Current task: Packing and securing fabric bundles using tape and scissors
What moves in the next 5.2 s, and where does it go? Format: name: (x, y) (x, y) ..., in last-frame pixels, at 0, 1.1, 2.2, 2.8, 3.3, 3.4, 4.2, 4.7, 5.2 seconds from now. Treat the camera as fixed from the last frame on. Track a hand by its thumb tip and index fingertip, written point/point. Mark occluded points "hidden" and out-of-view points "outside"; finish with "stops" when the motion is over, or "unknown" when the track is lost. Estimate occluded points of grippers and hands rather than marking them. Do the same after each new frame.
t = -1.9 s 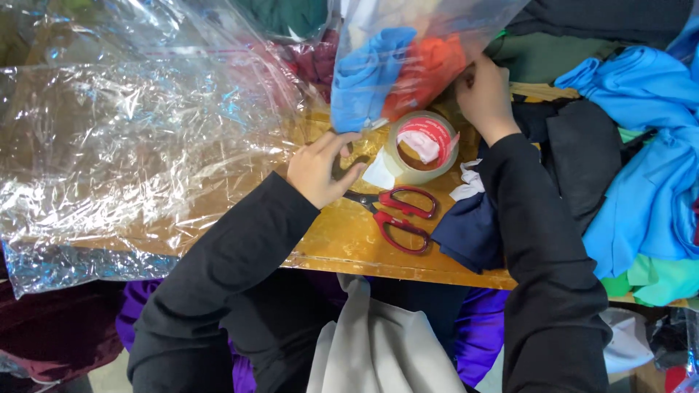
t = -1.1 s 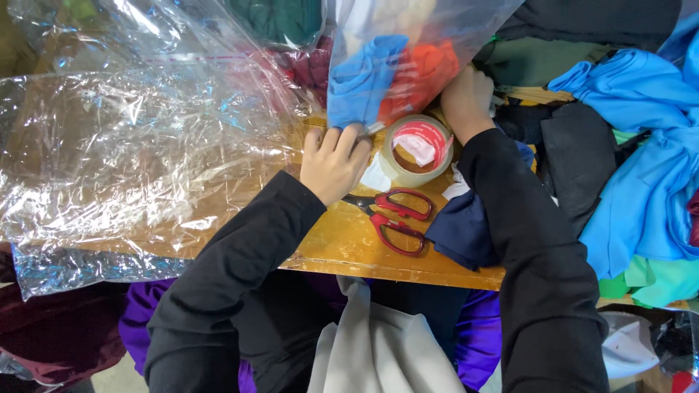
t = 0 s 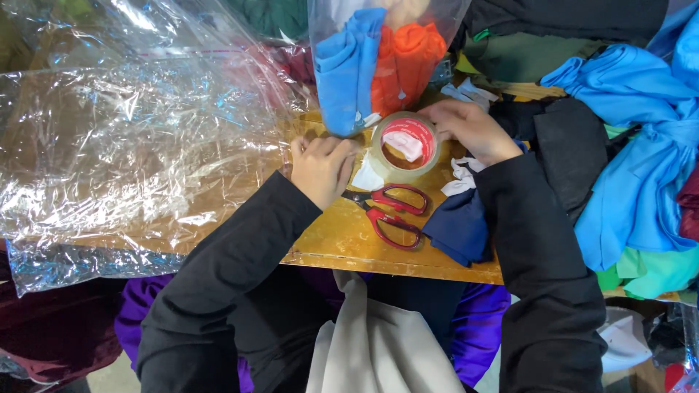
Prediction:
clear tape roll with red core: (405, 145) (405, 145) (403, 147) (412, 146) (444, 128) (443, 132) (433, 134) stops
red-handled scissors: (384, 209) (384, 209) (384, 209) (384, 209) (384, 209) (384, 209) (387, 208) (424, 168) (384, 159)
left hand: (348, 156)/(351, 157) (343, 159)/(350, 122) (346, 162)/(355, 121) (355, 162)/(355, 117) (363, 165)/(368, 135) (363, 167)/(365, 135) (339, 157)/(346, 114) (347, 159)/(352, 119) (349, 156)/(345, 121)
right hand: (433, 120)/(422, 114) (436, 137)/(435, 133) (417, 151)/(446, 102) (429, 137)/(444, 99) (460, 122)/(493, 85) (458, 127)/(489, 93) (410, 217)/(408, 195) (443, 189)/(429, 150) (411, 142)/(404, 137)

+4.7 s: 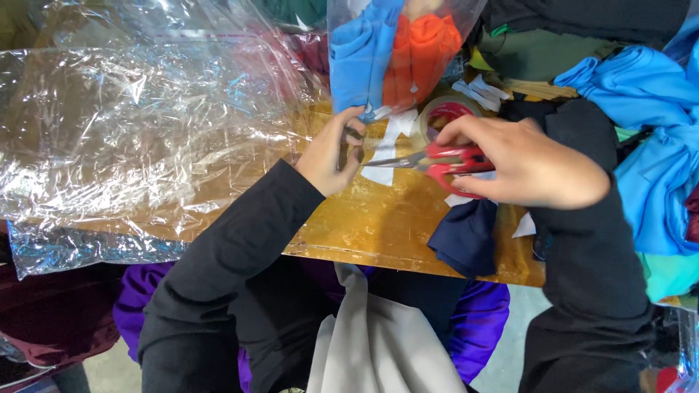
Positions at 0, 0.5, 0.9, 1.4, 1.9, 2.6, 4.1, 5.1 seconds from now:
red-handled scissors: (437, 163) (397, 153) (375, 144) (370, 145) (370, 142) (368, 142) (367, 142) (393, 143)
right hand: (454, 186)/(442, 145) (425, 136)/(418, 131) (399, 122)/(398, 120) (390, 123)/(392, 118) (390, 120)/(394, 116) (392, 116)/(393, 117) (389, 112)/(393, 117) (428, 119)/(425, 116)

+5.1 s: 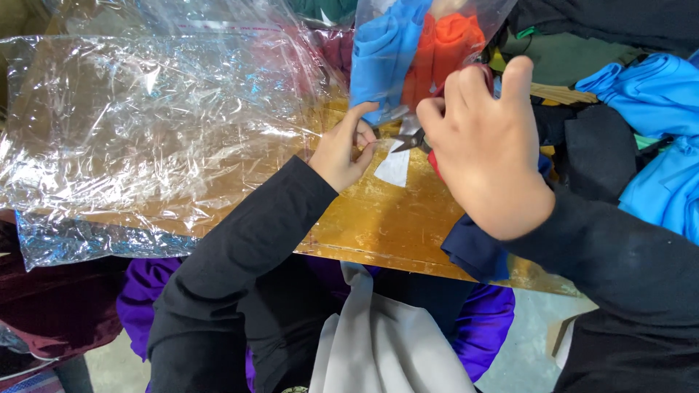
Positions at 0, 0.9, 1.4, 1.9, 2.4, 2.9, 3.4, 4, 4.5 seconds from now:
red-handled scissors: (419, 142) (414, 138) (411, 140) (409, 143) (413, 143) (396, 137) (392, 137) (387, 140) (385, 143)
right hand: (455, 117)/(453, 115) (449, 114)/(442, 116) (445, 117)/(441, 114) (447, 118)/(439, 117) (452, 119)/(445, 117) (428, 116)/(426, 118) (427, 115)/(426, 123) (417, 111)/(419, 121) (409, 109)/(416, 121)

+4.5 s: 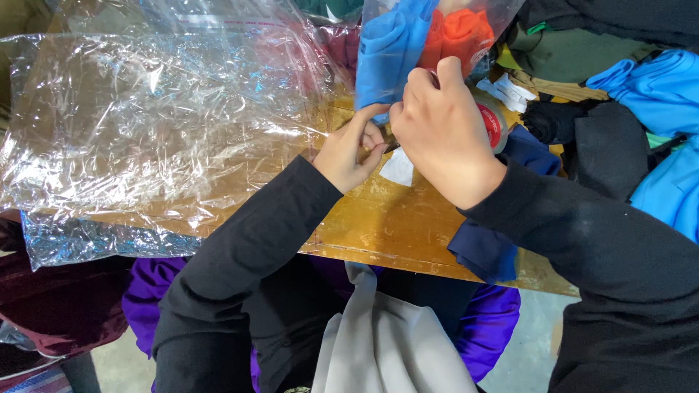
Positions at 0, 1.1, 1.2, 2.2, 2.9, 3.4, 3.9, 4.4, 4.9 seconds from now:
red-handled scissors: (391, 142) (390, 145) (388, 146) (418, 193) (437, 201) stops
left hand: (379, 147)/(387, 111) (378, 145)/(384, 111) (378, 146)/(385, 110) (378, 138)/(378, 92) (390, 141)/(361, 82) (405, 120)/(391, 74) (447, 118)/(454, 75) (428, 123)/(426, 72) (438, 146)/(440, 89)
right hand: (415, 107)/(423, 119) (415, 112)/(418, 121) (409, 113)/(414, 122) (442, 216)/(442, 174) (430, 167)/(432, 146) (504, 120)/(502, 126) (612, 87)/(696, 49) outside/(636, 40) (466, 150)/(474, 142)

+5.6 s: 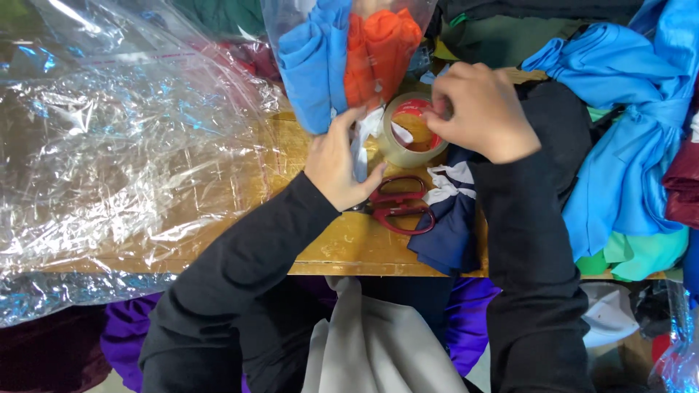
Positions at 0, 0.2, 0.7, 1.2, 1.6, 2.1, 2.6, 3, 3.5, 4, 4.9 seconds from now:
red-handled scissors: (390, 204) (390, 204) (390, 204) (390, 204) (390, 204) (390, 204) (390, 204) (390, 204) (384, 203) (399, 199) (433, 189)
left hand: (384, 162)/(361, 111) (381, 167)/(363, 115) (372, 158)/(360, 111) (360, 159)/(363, 112) (379, 152)/(401, 130) (397, 149)/(410, 145) (396, 149)/(408, 144) (396, 159)/(407, 127) (347, 150)/(332, 127) (354, 136)/(362, 107) (346, 133)/(349, 140)
right hand: (432, 114)/(446, 115) (427, 107)/(439, 107) (426, 100)/(444, 85) (426, 99)/(445, 85) (424, 100)/(442, 87) (425, 95)/(443, 86) (423, 102)/(456, 79) (421, 100)/(460, 64) (408, 216)/(407, 185) (434, 217)/(422, 186) (448, 169)/(444, 164)

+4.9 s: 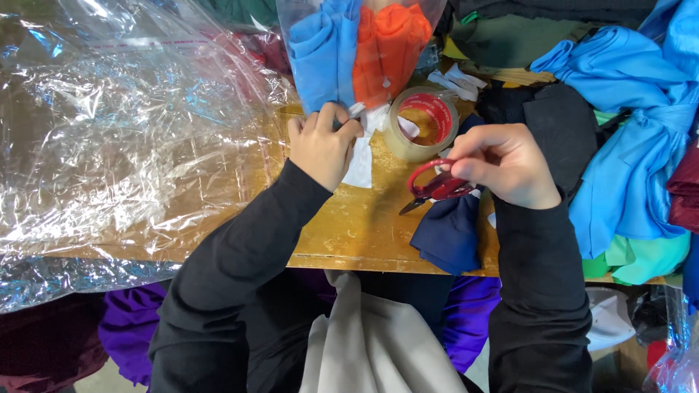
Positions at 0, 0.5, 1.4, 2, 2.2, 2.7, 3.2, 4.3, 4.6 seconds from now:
red-handled scissors: (437, 187) (443, 182) (415, 123) (363, 126) (359, 127) (358, 123) (370, 112) (372, 112) (379, 109)
left hand: (351, 129)/(353, 136) (347, 145)/(354, 128) (349, 147)/(345, 111) (344, 146)/(347, 114) (348, 146)/(345, 113) (346, 141)/(343, 109) (346, 142)/(338, 101) (347, 140)/(355, 122) (350, 139)/(360, 126)
right hand: (453, 167)/(448, 162) (488, 167)/(449, 157) (481, 138)/(436, 79) (378, 162)/(355, 96) (372, 161)/(353, 97) (371, 149)/(360, 99) (401, 131)/(383, 66) (393, 112)/(386, 70) (409, 104)/(398, 62)

